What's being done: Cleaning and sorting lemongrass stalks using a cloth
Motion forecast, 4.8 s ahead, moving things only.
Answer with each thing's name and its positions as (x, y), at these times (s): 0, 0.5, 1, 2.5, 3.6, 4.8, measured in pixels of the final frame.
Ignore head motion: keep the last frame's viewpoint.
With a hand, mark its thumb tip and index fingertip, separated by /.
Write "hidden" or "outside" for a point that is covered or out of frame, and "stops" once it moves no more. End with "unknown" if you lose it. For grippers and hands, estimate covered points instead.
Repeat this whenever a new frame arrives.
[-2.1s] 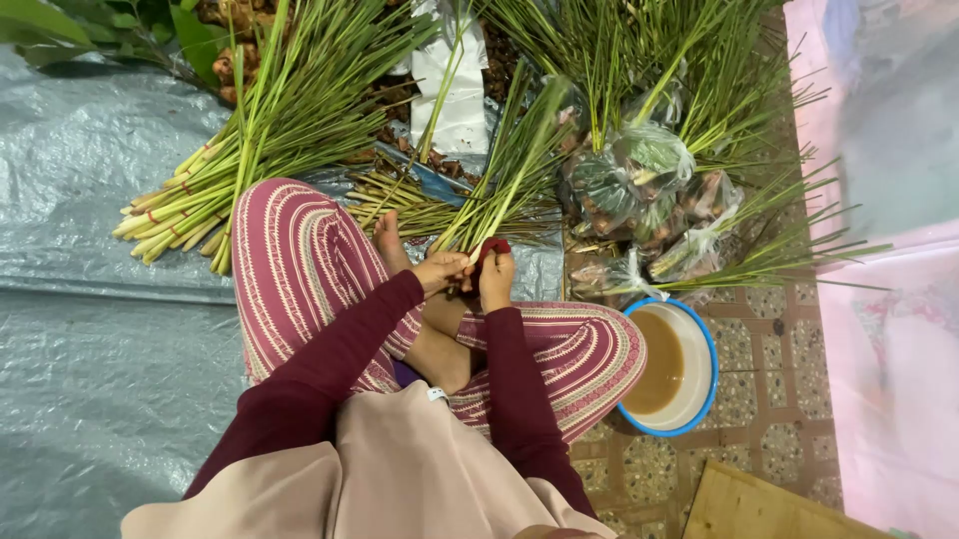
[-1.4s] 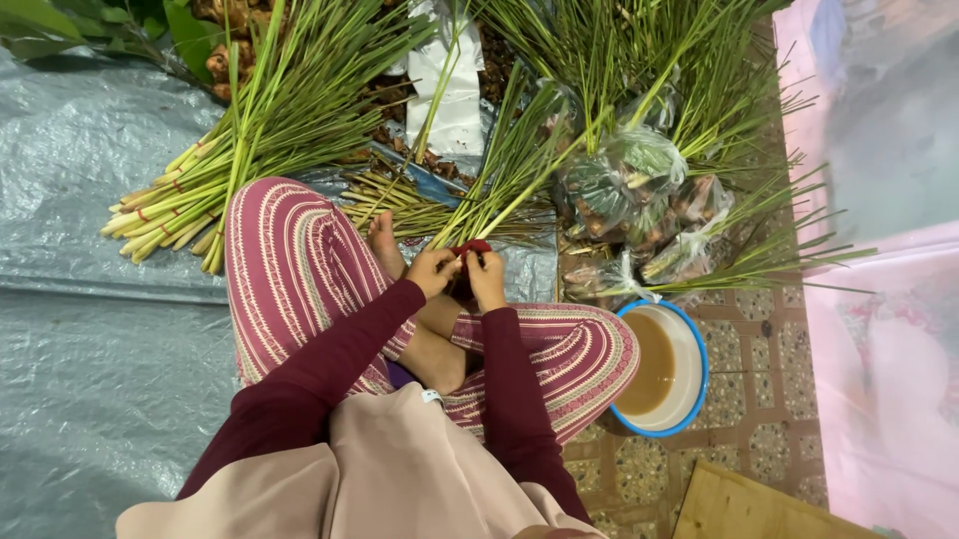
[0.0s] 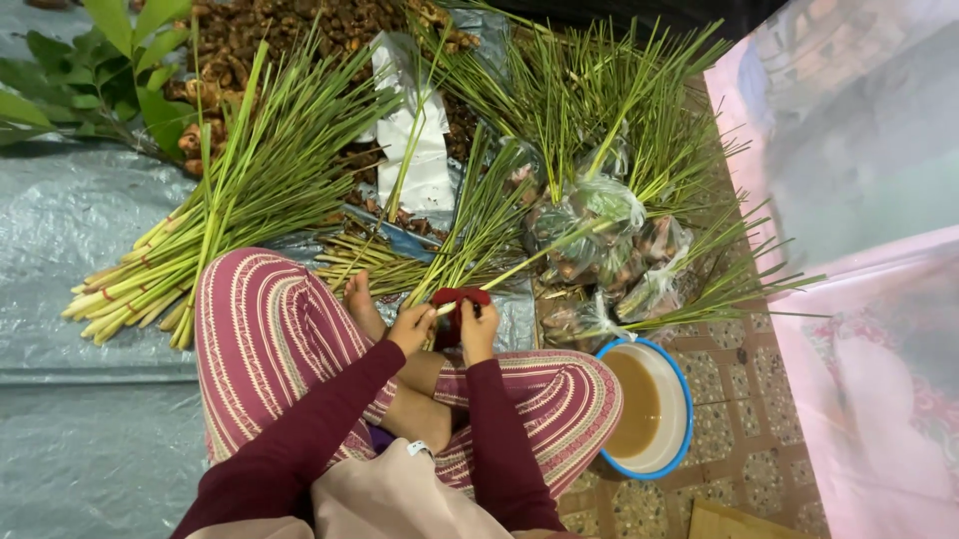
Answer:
dark red cloth: (457, 305) (435, 307) (440, 308) (447, 312) (427, 325) (421, 325)
single lemongrass stalk: (533, 259) (491, 240) (496, 242) (519, 246) (428, 246) (413, 243)
left hand: (434, 310)/(436, 325) (424, 308)/(429, 321) (433, 305)/(435, 321) (436, 307)/(440, 328) (422, 302)/(423, 301) (420, 296)/(421, 296)
right hand: (463, 301)/(465, 297) (431, 311)/(428, 311) (440, 304)/(436, 310) (450, 311)/(447, 308) (421, 334)/(419, 325) (416, 330)/(414, 328)

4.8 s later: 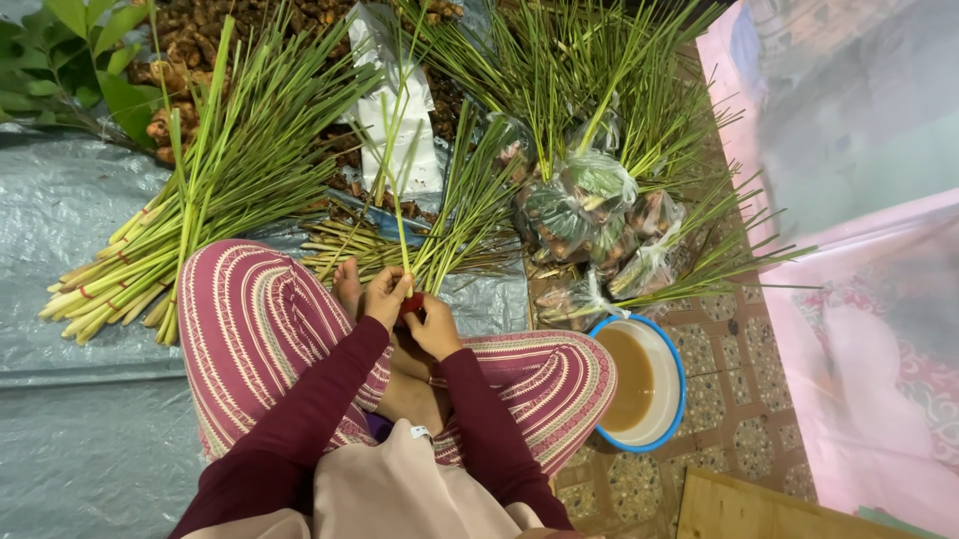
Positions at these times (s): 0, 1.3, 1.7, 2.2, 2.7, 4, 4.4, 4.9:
dark red cloth: (412, 305) (419, 307) (419, 301) (420, 300) (414, 311) (417, 306) (424, 301) (436, 297)
single lemongrass stalk: (400, 222) (377, 222) (388, 221) (391, 219) (381, 224) (415, 220) (442, 225) (511, 234)
left hand: (410, 276)/(411, 276) (398, 266)/(405, 267) (401, 266)/(405, 264) (406, 272)/(414, 273) (397, 266)/(405, 270) (407, 277)/(417, 283) (424, 279)/(430, 282) (422, 284)/(424, 294)
right hand: (407, 311)/(405, 309) (423, 305)/(421, 313) (422, 297)/(418, 299) (426, 295)/(426, 309) (416, 309)/(414, 319) (410, 314)/(408, 310) (416, 301)/(413, 301) (435, 288)/(433, 289)

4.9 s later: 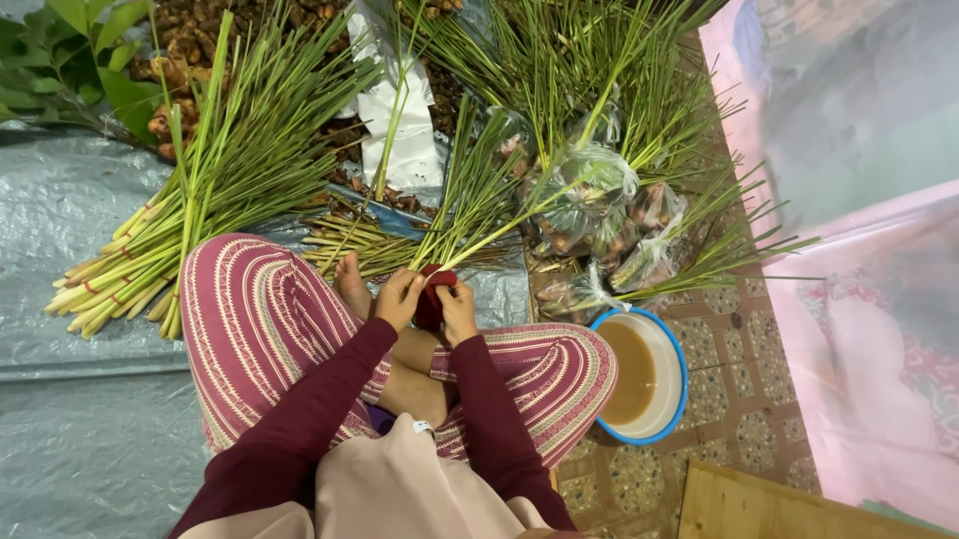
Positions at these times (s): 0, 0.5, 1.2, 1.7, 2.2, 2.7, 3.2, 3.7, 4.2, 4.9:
dark red cloth: (435, 289) (437, 285) (490, 280) (448, 280) (449, 286) (479, 284) (432, 285) (467, 285) (476, 283) (444, 285)
single lemongrass stalk: (509, 226) (507, 220) (548, 262) (506, 229) (514, 234) (533, 251) (484, 223) (525, 246) (530, 251) (508, 233)
left hand: (421, 276)/(423, 286) (425, 282)/(429, 296) (439, 300)/(434, 313) (432, 296)/(433, 301) (434, 293)/(432, 303) (440, 306)/(438, 311) (429, 289)/(429, 300) (440, 302)/(436, 310) (438, 307)/(435, 318) (432, 294)/(431, 305)
right hand: (434, 279)/(431, 280) (437, 279)/(433, 279) (517, 269)/(514, 272) (449, 269)/(450, 268) (456, 273)/(456, 272) (503, 272)/(498, 277) (428, 276)/(428, 276) (480, 271)/(476, 272) (499, 269)/(494, 271) (451, 271)/(448, 269)

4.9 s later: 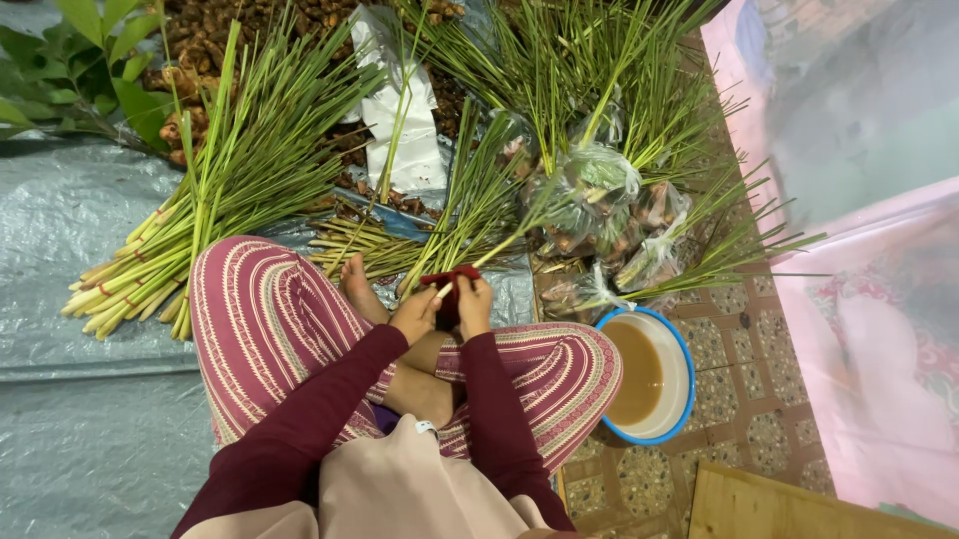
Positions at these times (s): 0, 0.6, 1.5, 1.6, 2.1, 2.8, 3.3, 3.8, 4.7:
dark red cloth: (450, 289) (473, 289) (460, 288) (465, 287) (471, 287) (454, 289) (489, 283) (451, 280) (442, 287)
single lemongrass stalk: (512, 237) (529, 251) (518, 241) (519, 243) (528, 248) (516, 239) (539, 258) (500, 227) (501, 234)
right hand: (457, 275)/(453, 272) (487, 270)/(483, 275) (471, 275)/(466, 276) (477, 274)/(474, 276) (487, 271)/(482, 276) (463, 277)/(459, 276) (511, 271)/(505, 274) (445, 275)/(453, 267) (451, 274)/(445, 272)

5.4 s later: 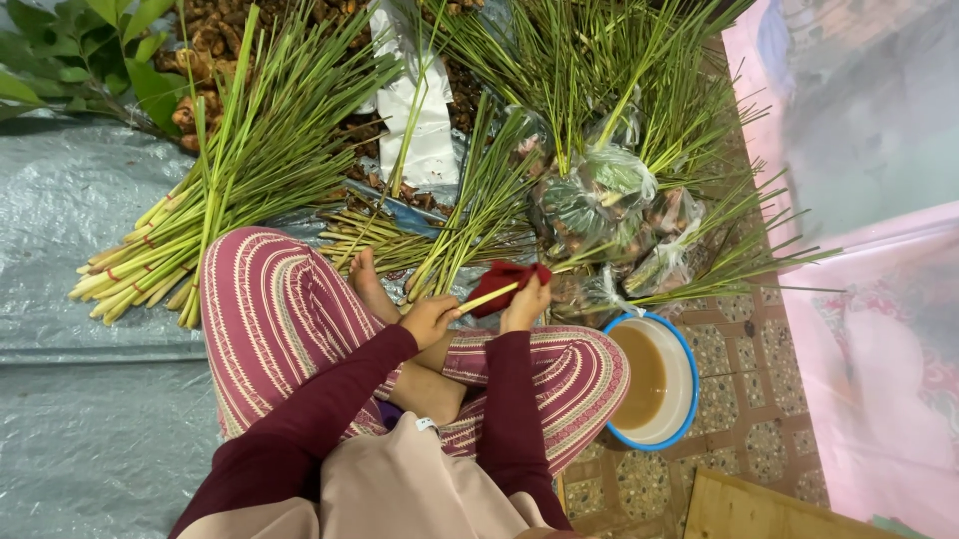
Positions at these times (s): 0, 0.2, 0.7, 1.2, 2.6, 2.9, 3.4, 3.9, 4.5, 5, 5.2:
dark red cloth: (503, 284) (507, 284) (445, 285) (476, 284) (458, 288) (482, 286) (501, 285) (484, 286) (481, 284) (500, 283) (498, 283)
single lemongrass stalk: (557, 268) (558, 263) (500, 226) (537, 246) (520, 240) (543, 256) (554, 272) (542, 256) (540, 253) (553, 269) (552, 269)
left hand: (461, 310)/(454, 317) (458, 313)/(453, 319) (438, 288)/(437, 297) (452, 300)/(449, 308) (447, 298)/(447, 306) (452, 304)/(449, 311) (452, 306)/(449, 316) (450, 302)/(447, 311) stops
right hand: (532, 271)/(534, 265) (530, 272)/(532, 266) (445, 279)/(441, 276) (492, 268)/(487, 263) (466, 277)/(466, 270) (501, 271)/(501, 267) (531, 277)/(529, 271) (497, 270)/(501, 265) (496, 267)/(497, 261) (524, 272)/(526, 266) (522, 272)/(524, 267)

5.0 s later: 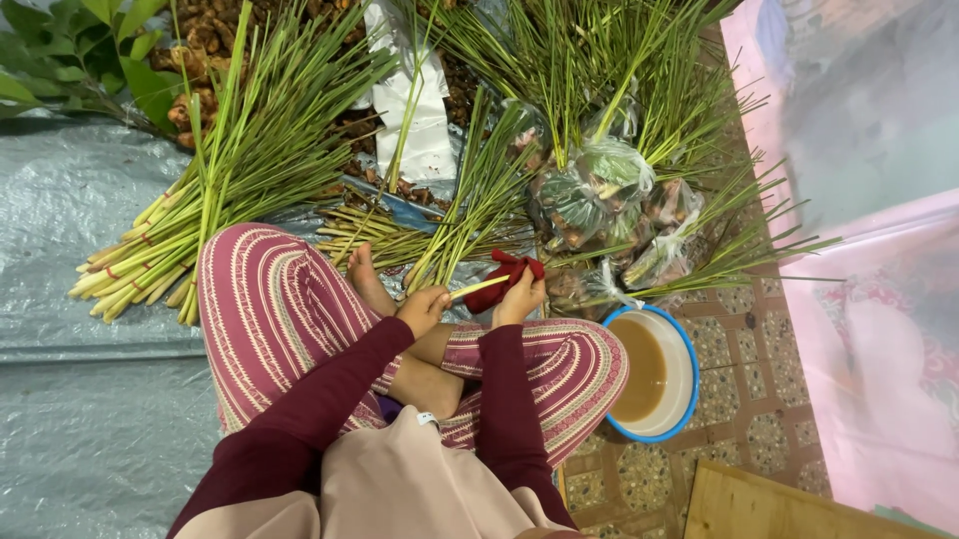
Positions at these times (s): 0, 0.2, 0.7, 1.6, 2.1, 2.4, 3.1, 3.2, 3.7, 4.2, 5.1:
dark red cloth: (501, 279) (498, 279) (455, 278) (499, 279) (451, 280) (452, 282) (481, 280) (481, 280) (481, 281) (496, 277) (449, 285)
single lemongrass stalk: (553, 264) (552, 264) (513, 222) (551, 262) (507, 221) (507, 223) (537, 247) (537, 248) (532, 248) (548, 259) (507, 227)
right hand: (524, 267)/(526, 261) (522, 266)/(524, 262) (455, 270)/(458, 265) (526, 268)/(525, 263) (450, 273)/(452, 267) (451, 275)/(452, 270) (494, 265)/(493, 262) (496, 265)/(494, 263) (491, 265)/(491, 261) (518, 266)/(517, 262) (455, 273)/(453, 272)

